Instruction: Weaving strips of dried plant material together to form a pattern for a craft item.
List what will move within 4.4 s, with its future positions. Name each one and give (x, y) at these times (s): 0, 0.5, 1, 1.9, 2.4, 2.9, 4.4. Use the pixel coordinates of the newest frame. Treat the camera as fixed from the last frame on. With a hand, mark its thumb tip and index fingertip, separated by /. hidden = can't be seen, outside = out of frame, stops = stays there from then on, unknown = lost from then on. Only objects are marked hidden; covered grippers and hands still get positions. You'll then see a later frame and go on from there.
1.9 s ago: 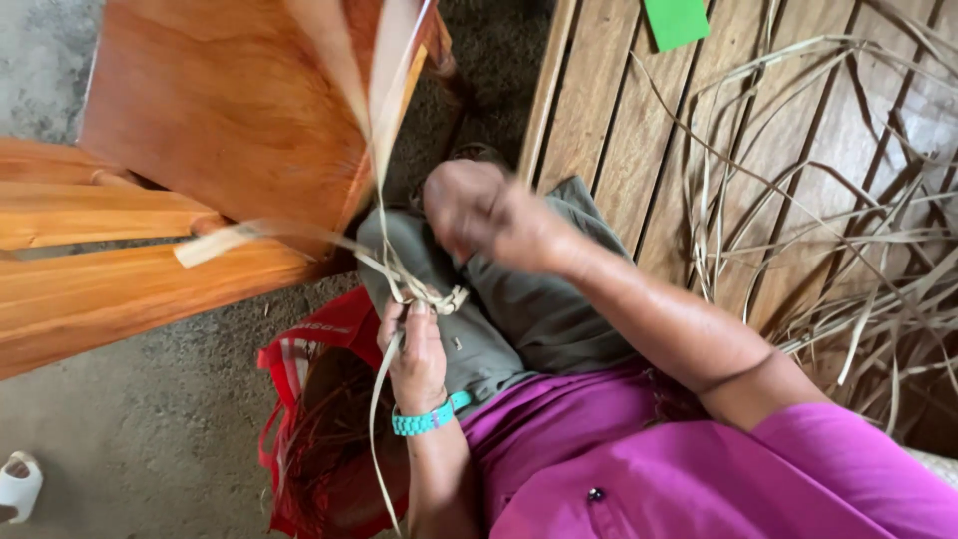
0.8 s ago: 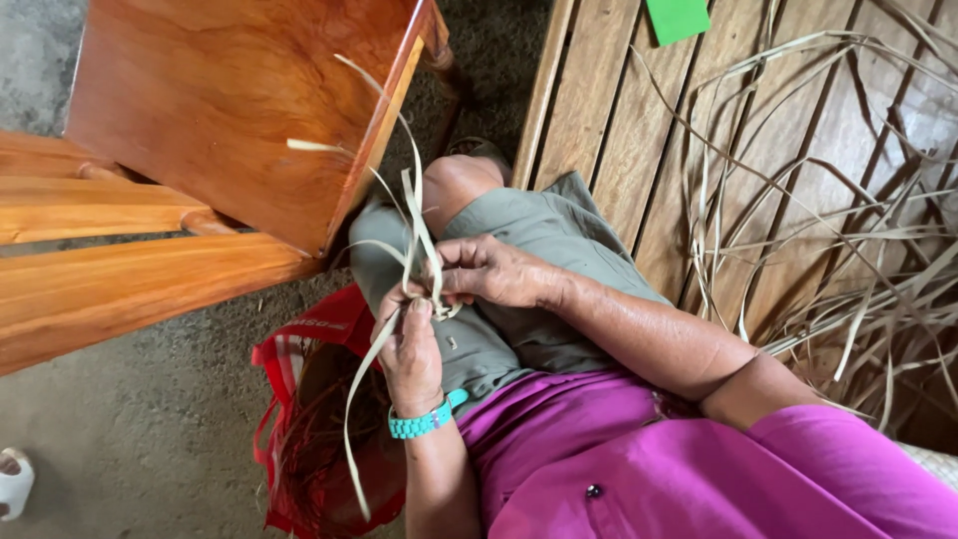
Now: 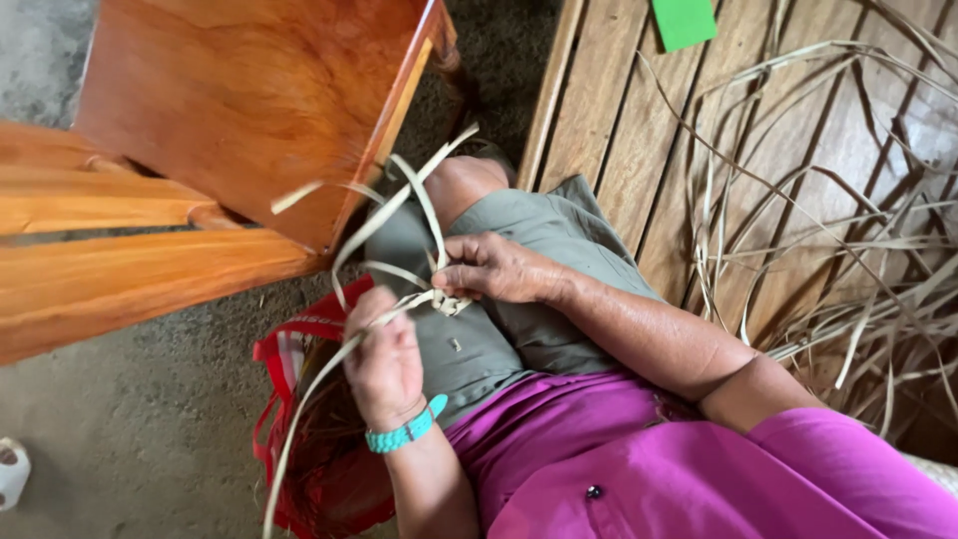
woven bundle of dried leaf strips: (434, 292) (435, 281) (425, 294) (410, 284) (423, 252) (401, 285) (416, 278)
left hand: (387, 321)/(382, 327) (430, 289)/(431, 282) (424, 301)/(429, 299) (407, 289)/(406, 279) (419, 279)/(412, 271) (394, 281)/(395, 277) (412, 282)/(411, 275)
right hand: (429, 284)/(441, 293) (434, 279)/(443, 284) (430, 291)/(431, 302) (417, 312)/(415, 304) (304, 357)/(322, 351) (423, 307)/(418, 301) (418, 268)/(419, 268)

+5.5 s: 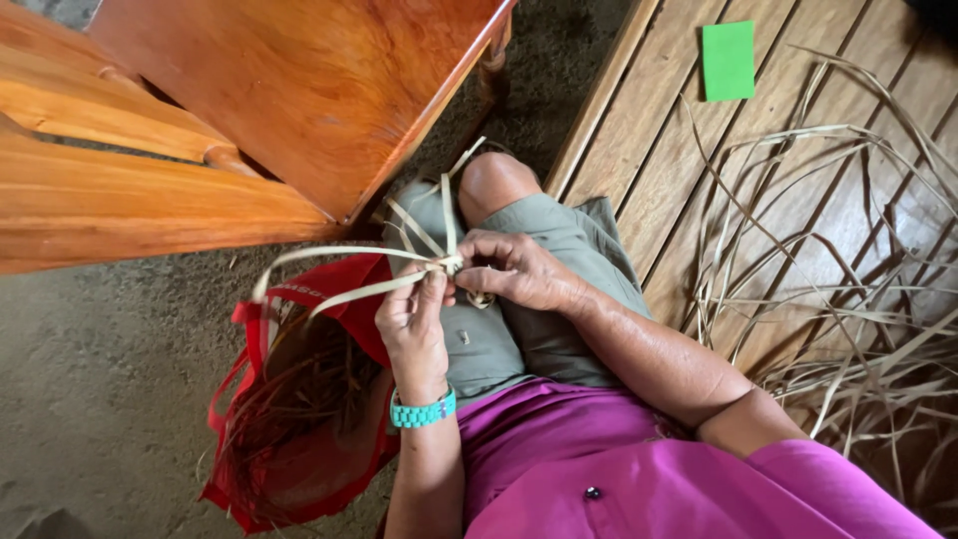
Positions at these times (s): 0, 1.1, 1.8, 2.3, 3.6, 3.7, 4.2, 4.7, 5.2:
right hand: (453, 282)/(455, 278) (453, 275)/(452, 278) (452, 273)/(458, 280) (463, 268)/(461, 278) (469, 301)/(470, 300) (467, 301)/(466, 299) (458, 283)/(457, 272) (463, 273)/(460, 271) (469, 261)/(483, 284)

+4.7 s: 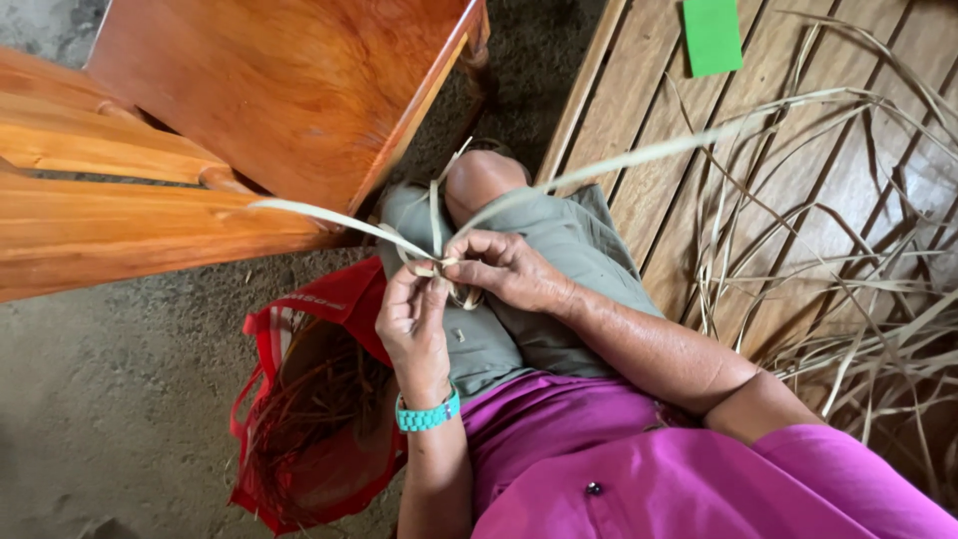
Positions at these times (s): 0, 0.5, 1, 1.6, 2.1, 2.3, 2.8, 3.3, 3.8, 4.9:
woven bundle of dried leaf strips: (440, 265) (445, 259) (453, 268) (453, 270) (449, 269) (447, 267) (439, 253) (446, 257) (450, 249) (469, 230)
left hand: (440, 277)/(430, 263) (441, 274)/(430, 263) (439, 273)/(439, 264) (434, 273)/(429, 263) (434, 268)/(427, 256) (426, 268)/(422, 257) (414, 262)/(407, 253) (432, 251)/(443, 258) (459, 257)/(453, 247) (455, 253)/(458, 234)
right hand: (447, 271)/(444, 270) (447, 259)/(463, 280) (451, 257)/(460, 264) (460, 210)/(464, 233) (458, 239)/(458, 256) (459, 278)/(451, 277) (449, 264)/(447, 270) (456, 260)/(454, 267) (460, 257)/(455, 248) (469, 256)/(468, 249)

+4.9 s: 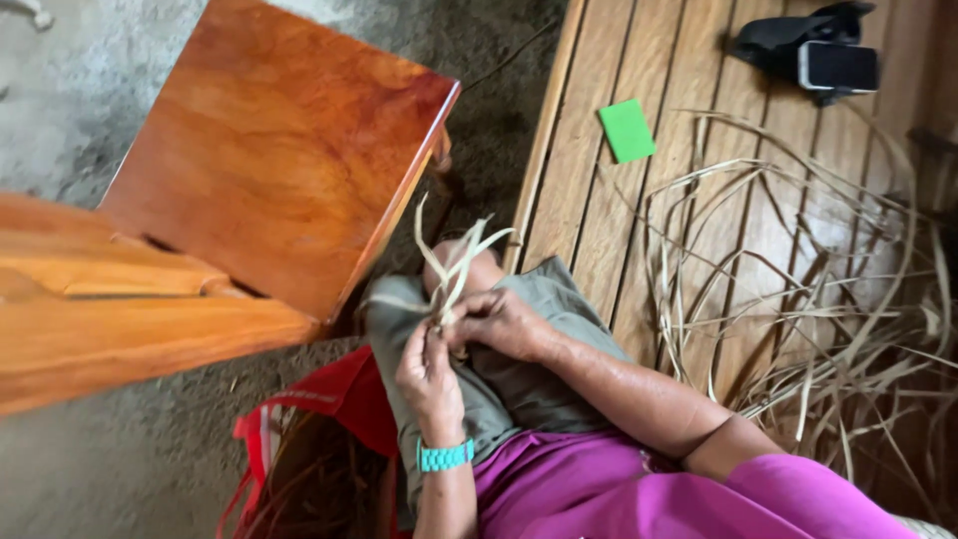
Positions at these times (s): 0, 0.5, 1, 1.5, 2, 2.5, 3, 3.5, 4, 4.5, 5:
left hand: (434, 333)/(436, 317) (460, 330)/(459, 322) (459, 326)/(457, 322) (463, 328)/(464, 323) (463, 333)/(459, 332) (462, 330)/(460, 330) (437, 331)/(442, 330) (430, 341)/(436, 337) (435, 342)/(437, 338) stops
right hand: (447, 335)/(445, 329) (451, 329)/(456, 320) (438, 321)/(443, 316) (484, 202)/(464, 200) (448, 343)/(443, 326) (409, 157)/(400, 123) (453, 346)/(448, 337) (448, 345)/(445, 341) (452, 342)/(449, 343) (451, 342)/(447, 344) (444, 345)/(442, 343)

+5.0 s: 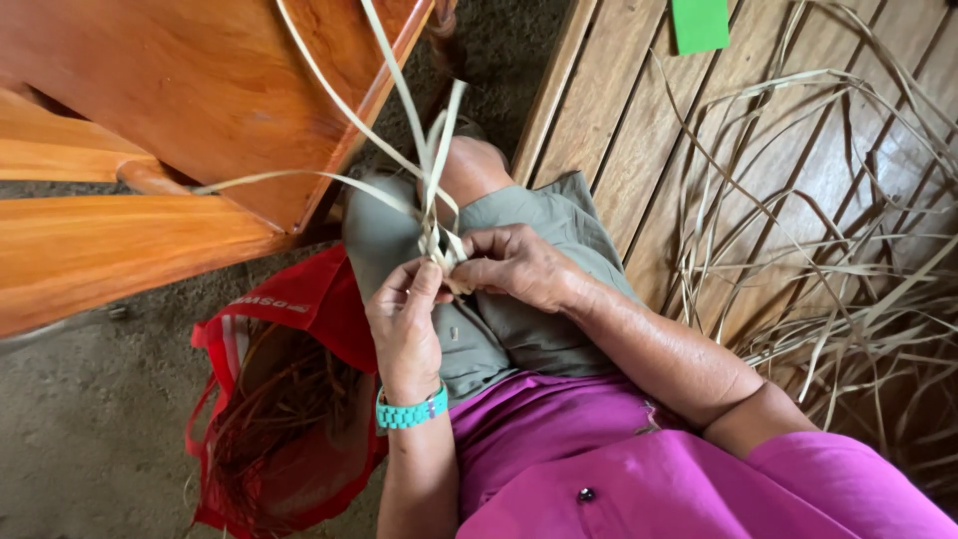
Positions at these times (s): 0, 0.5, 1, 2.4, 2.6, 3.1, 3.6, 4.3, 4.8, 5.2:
woven bundle of dried leaf strips: (440, 253) (443, 255) (446, 261) (440, 258) (439, 258) (446, 256) (451, 249) (461, 237) (431, 244) (438, 261)
left hand: (438, 264)/(439, 261) (444, 266)/(442, 263) (439, 273)/(437, 263) (445, 273)/(450, 267) (442, 275)/(445, 265) (446, 273)/(427, 247) (459, 276)/(447, 262) (449, 264)/(449, 263) (450, 263)/(451, 256) (434, 263)/(447, 264)
right hand: (447, 276)/(444, 272) (453, 273)/(449, 268) (459, 266)/(454, 268) (456, 265)/(452, 252) (455, 264)/(451, 252) (454, 268)/(448, 262) (449, 286)/(445, 271) (441, 280)/(435, 250) unknown

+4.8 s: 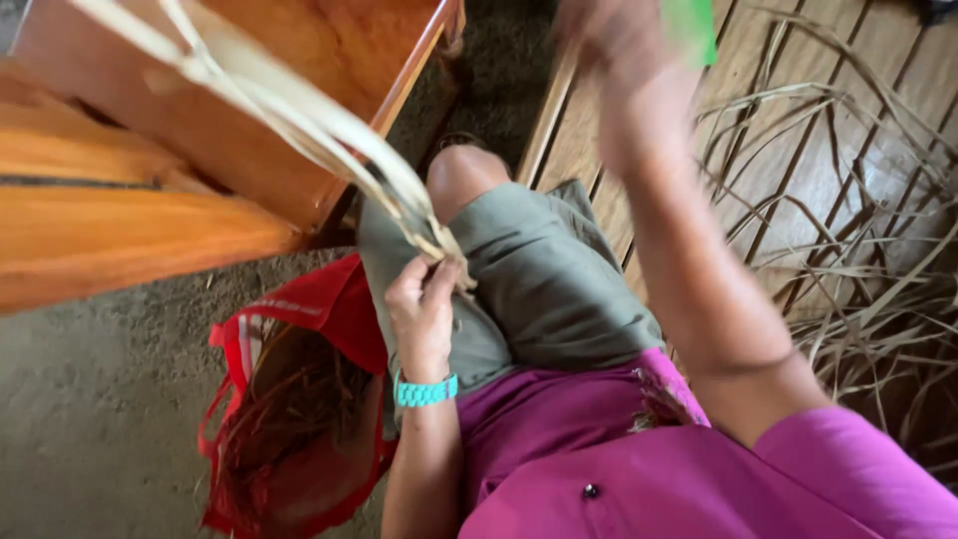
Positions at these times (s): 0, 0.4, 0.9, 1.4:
woven bundle of dried leaf strips: (437, 244) (443, 260) stops
left hand: (455, 261)/(455, 255) (440, 260)/(452, 263) (450, 269)/(444, 263) (441, 265)/(435, 262)

